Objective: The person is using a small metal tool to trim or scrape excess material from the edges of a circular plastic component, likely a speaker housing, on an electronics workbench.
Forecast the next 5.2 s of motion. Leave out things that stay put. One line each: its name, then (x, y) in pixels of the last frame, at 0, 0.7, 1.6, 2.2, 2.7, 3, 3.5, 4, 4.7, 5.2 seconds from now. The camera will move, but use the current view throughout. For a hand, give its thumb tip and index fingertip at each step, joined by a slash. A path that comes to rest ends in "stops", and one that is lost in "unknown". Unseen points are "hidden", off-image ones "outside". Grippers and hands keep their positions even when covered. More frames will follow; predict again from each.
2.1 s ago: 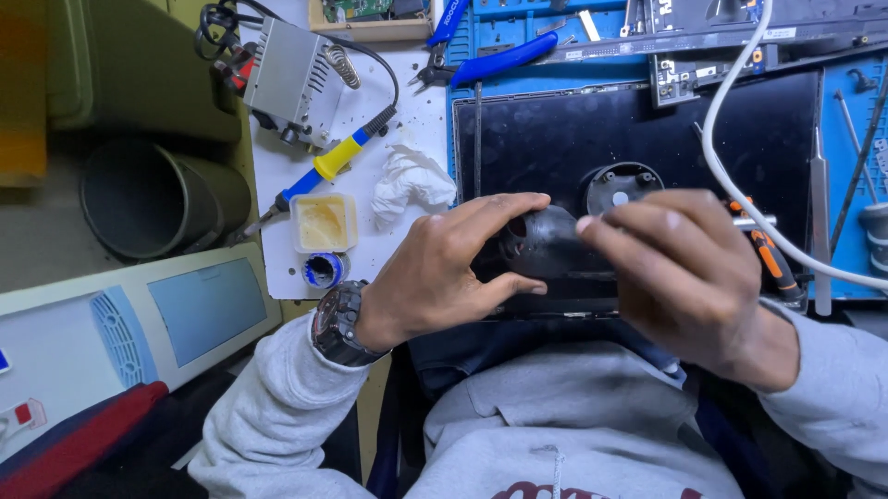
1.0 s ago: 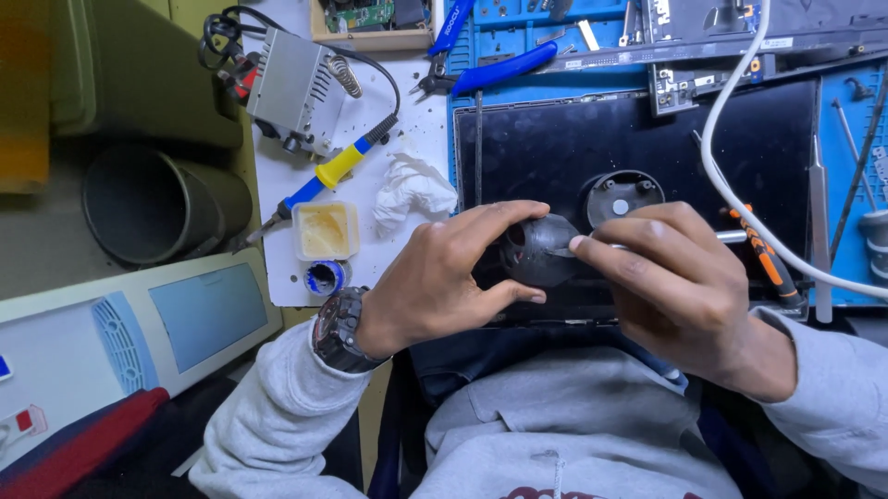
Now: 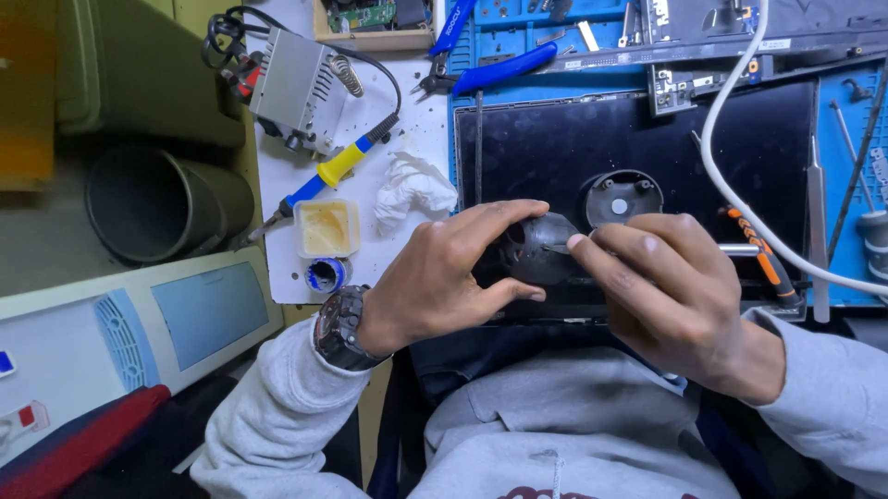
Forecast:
silver metal craft knife: (649, 249) (656, 239) (658, 232) (657, 214) (660, 229) (652, 247) (654, 249) (659, 242) (654, 259) (655, 233)
right hand: (621, 254)/(576, 241) (633, 235)/(585, 227) (635, 229)/(592, 226) (627, 215)/(587, 218) (631, 231)/(588, 225) (627, 251)/(582, 241) (632, 257)/(578, 241) (636, 250)/(585, 232) (618, 271)/(573, 255) (620, 231)/(586, 228)

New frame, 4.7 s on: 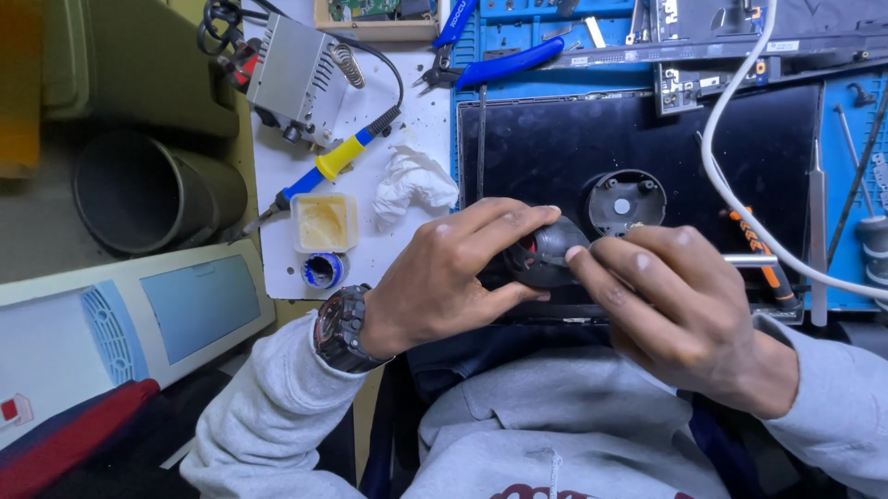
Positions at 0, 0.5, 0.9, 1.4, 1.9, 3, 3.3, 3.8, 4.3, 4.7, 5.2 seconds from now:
silver metal craft knife: (659, 259) (660, 232) (670, 247) (668, 233) (662, 252) (661, 214) (664, 209) (637, 263) (647, 245) (646, 242) (637, 257)
left hand: (545, 288)/(555, 209) (546, 293)/(556, 210) (547, 294)/(558, 210) (544, 291)/(555, 211) (548, 294)/(555, 209) (550, 296)/(546, 169) (548, 298)/(546, 169) (548, 299)/(534, 178) (566, 316)/(528, 219) (533, 291)/(554, 217) (546, 301)/(549, 212)
right hand: (623, 270)/(577, 254) (625, 230)/(591, 226) (645, 254)/(594, 241) (628, 238)/(596, 227) (633, 267)/(584, 258) (630, 215)/(593, 217) (628, 212)/(593, 213) (603, 284)/(562, 269) (606, 244)/(583, 246) (605, 243)/(578, 241) (600, 251)/(576, 250)

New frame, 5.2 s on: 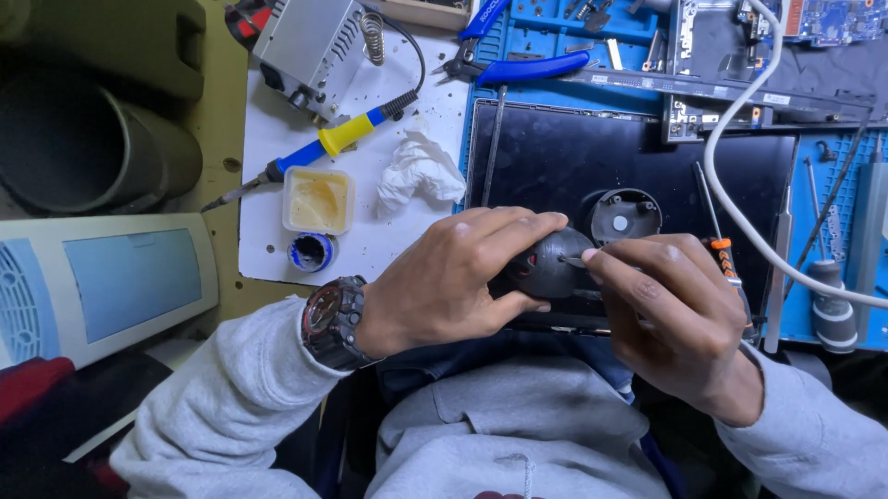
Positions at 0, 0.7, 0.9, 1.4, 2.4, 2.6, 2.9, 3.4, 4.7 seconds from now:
black round plastic housing: (554, 262) (552, 259) (550, 255) (557, 264) (570, 266) (576, 264) (572, 269) (572, 273) (566, 261)
silver metal craft knife: (649, 272) (651, 262) (641, 286) (662, 272) (691, 266) (699, 280) (702, 265) (710, 260) (683, 291)
left hand: (546, 307)/(564, 219) (545, 308)/(556, 212) (548, 305)/(556, 212) (544, 300)/(573, 217) (557, 309)/(586, 220) (561, 303)/(595, 219) (561, 306)/(595, 225) (557, 310)/(594, 228) (557, 306)/(582, 215)
right hand: (612, 263)/(591, 259) (616, 254)/(596, 251) (606, 286)/(577, 282) (633, 267)/(595, 262) (651, 284)/(613, 260) (665, 304)/(615, 277) (647, 290)/(618, 256) (655, 280)/(625, 250) (624, 322)/(596, 293)

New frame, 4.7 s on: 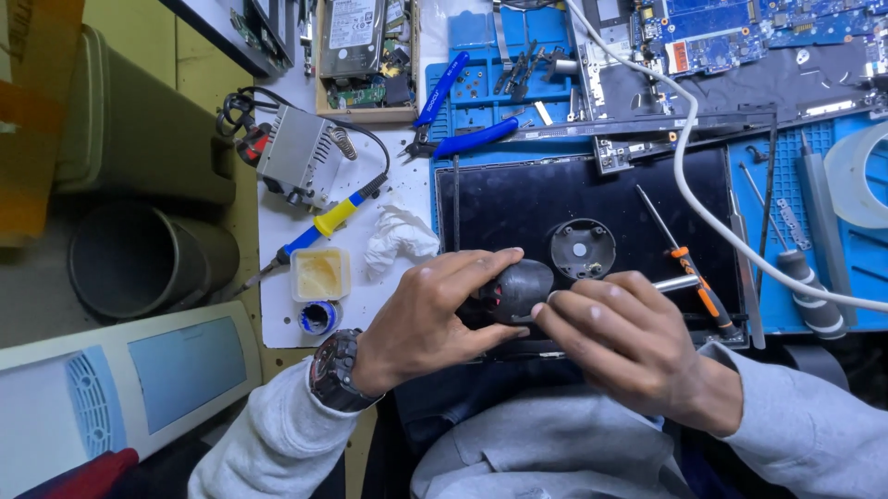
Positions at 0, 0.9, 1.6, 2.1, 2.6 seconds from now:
silver metal craft knife: (605, 299) (610, 279) (608, 286) (608, 290) (607, 322)
left hand: (521, 330)/(521, 249) (525, 338)/(521, 252) (525, 339)/(518, 252) (525, 339)/(518, 252) (543, 331)/(509, 268)
right hand: (560, 334)/(538, 313) (586, 284)/(551, 275) (587, 286)/(550, 278) (584, 292)/(551, 280) (576, 311)/(564, 293)

